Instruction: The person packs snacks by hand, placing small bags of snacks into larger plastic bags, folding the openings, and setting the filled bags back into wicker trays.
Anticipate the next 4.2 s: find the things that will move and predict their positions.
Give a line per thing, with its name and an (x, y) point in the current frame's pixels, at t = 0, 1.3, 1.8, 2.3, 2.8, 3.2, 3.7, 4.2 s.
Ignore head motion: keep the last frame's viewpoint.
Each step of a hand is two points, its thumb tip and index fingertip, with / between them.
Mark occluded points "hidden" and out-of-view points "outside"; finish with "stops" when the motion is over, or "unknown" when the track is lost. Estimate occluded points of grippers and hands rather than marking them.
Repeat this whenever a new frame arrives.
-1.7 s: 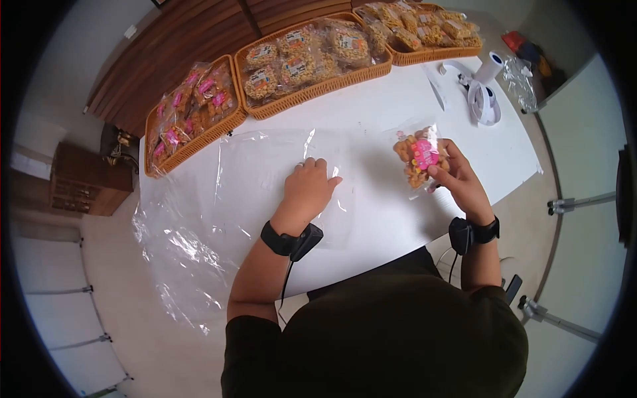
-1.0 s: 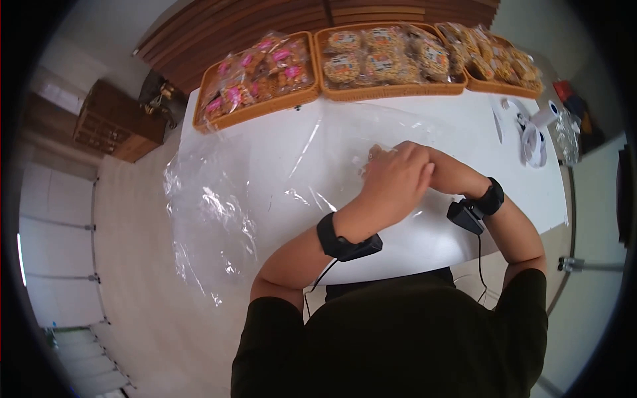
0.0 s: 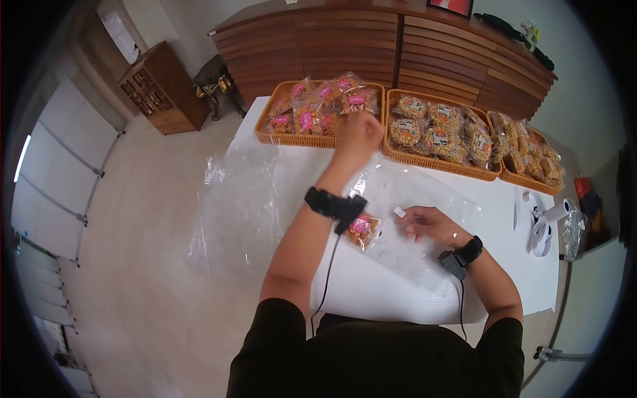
large clear plastic bag: (408, 224) (407, 219) (393, 215) (396, 223) (407, 231) stops
snack packet with pink label: (356, 102) (516, 244) (433, 227) (381, 191) (395, 198) stops
snack packet with pink label: hidden hidden hidden hidden hidden (303, 104) (377, 109) (501, 236)
left hand: (380, 128)/(375, 126) (463, 261)/(474, 246) (453, 268)/(450, 254) (450, 280)/(446, 266) (386, 122)/(382, 114) (319, 123)/(305, 93) (388, 111)/(376, 92) (485, 235)/(490, 193)
right hand: (408, 230)/(399, 218) (525, 244)/(526, 242) (450, 228)/(449, 222) (396, 198)/(400, 188) (430, 221)/(430, 205) (474, 270)/(475, 251) (505, 243)/(507, 229) (507, 237)/(506, 227)

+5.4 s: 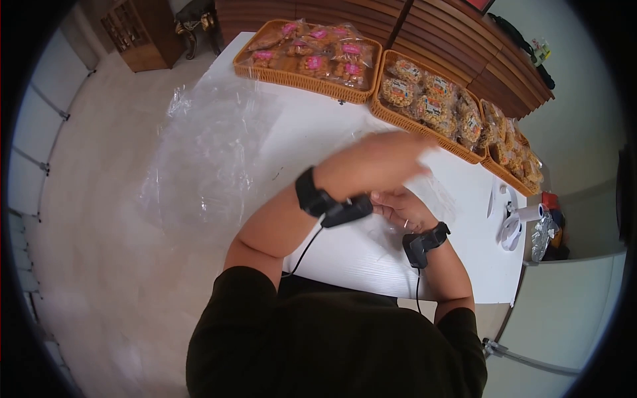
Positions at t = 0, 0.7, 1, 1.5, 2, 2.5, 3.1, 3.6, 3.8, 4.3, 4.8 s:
large clear plastic bag: (383, 189) (369, 197) (365, 197) (375, 200) (375, 200) (375, 200) (375, 200) (375, 204) (373, 195) (372, 194) (379, 194)
snack packet with pink label: (314, 66) (314, 66) (314, 66) (314, 66) (316, 64) (336, 55) (507, 232) (444, 254) (401, 215) (376, 165) (379, 154)
left hand: (424, 171)/(430, 145) (361, 155)/(351, 132) (351, 155)/(350, 132) (326, 74)/(322, 58) (325, 73)/(292, 44) (337, 55)/(325, 50) (487, 250)/(517, 216) (429, 244)/(433, 231) (428, 240)/(433, 227) (421, 256)/(424, 244) (440, 246)/(461, 216)
right hand: (376, 194)/(364, 186) (350, 196)/(359, 173) (358, 211)/(357, 170) (392, 242)/(392, 202) (442, 270)/(442, 240) (496, 241)/(500, 222) (504, 241)/(506, 223) (446, 257)/(448, 247) (420, 234)/(424, 217) (388, 180)/(391, 169) (405, 186)/(402, 169)

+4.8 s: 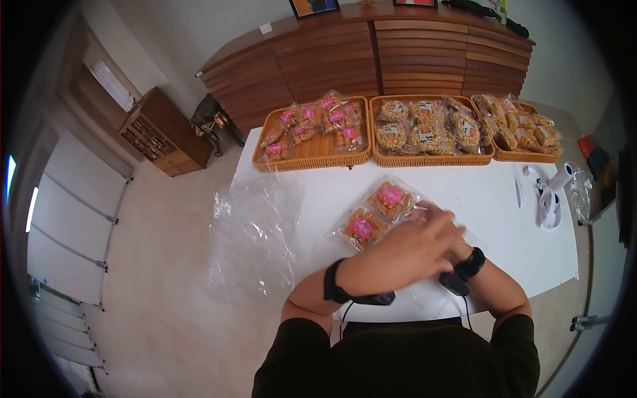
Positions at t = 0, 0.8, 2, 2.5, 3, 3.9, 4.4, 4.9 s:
large clear plastic bag: (396, 229) (396, 229) (406, 244) (395, 238) (404, 247) (404, 247) (404, 247) (408, 239)
snack packet with pink label: hidden (327, 113) (471, 284) (392, 263) (386, 242) stops
snack packet with pink label: (348, 136) (348, 136) (348, 136) (348, 136) (352, 135) (426, 158) (482, 281) (457, 250)
left hand: (444, 263)/(456, 230) (333, 127)/(334, 111) (443, 272)/(446, 258) (439, 275)/(450, 254) (351, 135)/(339, 125) (419, 161)/(414, 139) (472, 274)/(480, 250) (410, 199)/(406, 179)
right hand: (419, 219)/(415, 204) (474, 289)/(467, 271) (473, 286)/(475, 273) (416, 282)/(414, 251) (450, 293)/(450, 263) (499, 251)/(499, 231) (501, 271)/(500, 266) (473, 249)/(474, 251)

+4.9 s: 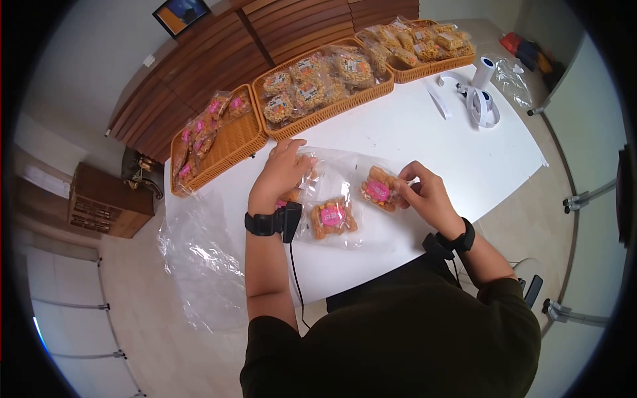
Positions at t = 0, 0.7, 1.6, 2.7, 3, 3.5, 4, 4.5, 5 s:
large clear plastic bag: (333, 199) (314, 183) (313, 187) (322, 194) (312, 196) stops
snack packet with pink label: (381, 190) (340, 161) (319, 170) (324, 174) (318, 178) (324, 181) stops
snack packet with pink label: hidden hidden hidden hidden hidden (204, 128) (219, 123) (344, 118) (417, 186)
left hand: (312, 160)/(302, 144) (284, 155)/(274, 144) (289, 160)/(279, 142) (294, 168)/(283, 146) (268, 156)/(259, 138) (202, 126)/(198, 123) (221, 125)/(209, 120) (335, 139)/(321, 119) (364, 214)/(361, 197)
right hand: (398, 182)/(402, 184) (359, 167)/(358, 160) (344, 173)/(337, 152) (344, 212)/(316, 196) (349, 218)/(316, 198) (375, 159)/(358, 149) (370, 141)/(362, 136) (339, 141)/(332, 130) (429, 191)/(425, 181)

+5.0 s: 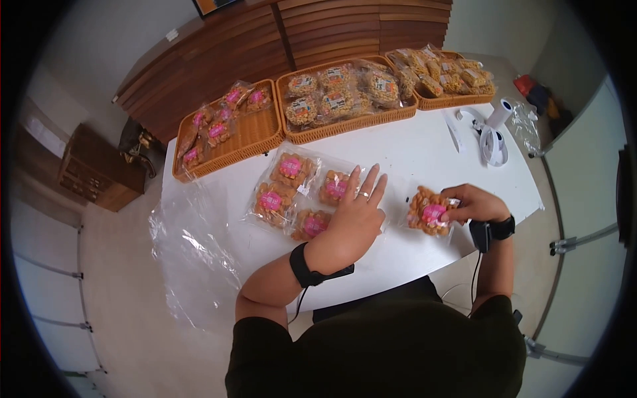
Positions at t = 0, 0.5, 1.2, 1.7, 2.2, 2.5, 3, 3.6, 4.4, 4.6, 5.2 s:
snack packet with pink label: (431, 212) (378, 217) (307, 223) (307, 229) stops
snack packet with pink label: (218, 132) (218, 132) (218, 132) (218, 132) (218, 132) (225, 128) (356, 168) (403, 232) (327, 193) (329, 193) (337, 194)
left hand: (376, 232)/(376, 215) (364, 215)/(360, 202) (364, 227)/(364, 212) (323, 178)/(321, 146) (216, 133)/(206, 115) (224, 141)/(214, 123) (354, 182)/(351, 147) (369, 215)/(374, 197) (376, 223)/(374, 207) (353, 207)/(349, 186) (346, 213)/(320, 179)
right hand: (441, 218)/(436, 209) (374, 216)/(364, 213) (355, 232)/(335, 212) (360, 237)/(340, 218) (395, 170)/(385, 173) (388, 167)/(377, 165) (384, 188)/(375, 148) (416, 220)/(417, 221) (354, 210)/(352, 191) (388, 221)/(382, 216) (347, 188)/(348, 174)

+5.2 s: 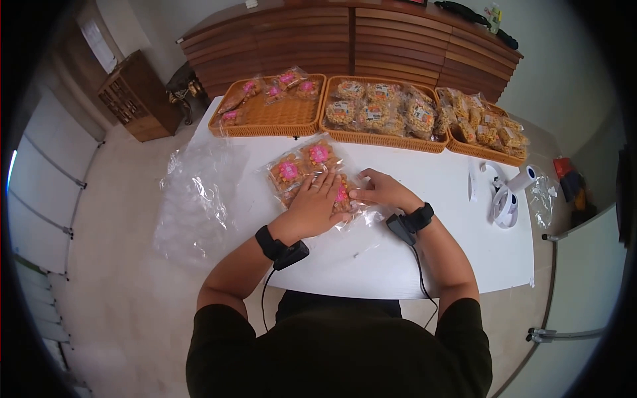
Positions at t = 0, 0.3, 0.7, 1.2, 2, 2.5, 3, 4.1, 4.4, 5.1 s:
large clear plastic bag: (321, 191) (320, 190) (327, 189) (321, 190) (327, 197) (348, 197) (359, 196) (358, 186) (359, 189) (361, 190)
snack packet with pink label: (288, 172) (292, 169) (295, 171) (292, 170) (296, 168) (328, 164) (349, 156) stops
snack packet with pink label: (318, 154) (325, 154) (327, 154) (324, 154) (331, 155) (366, 162) (383, 160) stops
snack packet with pink label: (305, 212) (305, 212) (305, 212) (305, 212) (305, 212) (305, 212) (305, 212) (305, 212) (337, 197) (339, 201)
snack packet with pink label: (343, 194) (344, 194) (353, 194) (343, 189) (344, 194) (367, 200) (378, 197) stops
left hand: (344, 213)/(334, 175) (327, 201)/(326, 191) (333, 216)/(342, 188) (331, 216)/(343, 192) (329, 218)/(349, 204) (321, 220)/(347, 216) (318, 234)/(331, 231) (316, 219)/(310, 213) (319, 205)/(313, 202) (322, 183)/(320, 191)
right hand: (353, 191)/(361, 182) (361, 195)/(363, 180) (370, 205)/(367, 172) (366, 212)/(356, 168) (387, 217)/(368, 216) (392, 244)/(385, 231) (401, 242)/(406, 240) (398, 229)/(399, 222) (398, 215)/(402, 211) (405, 202)/(406, 210)

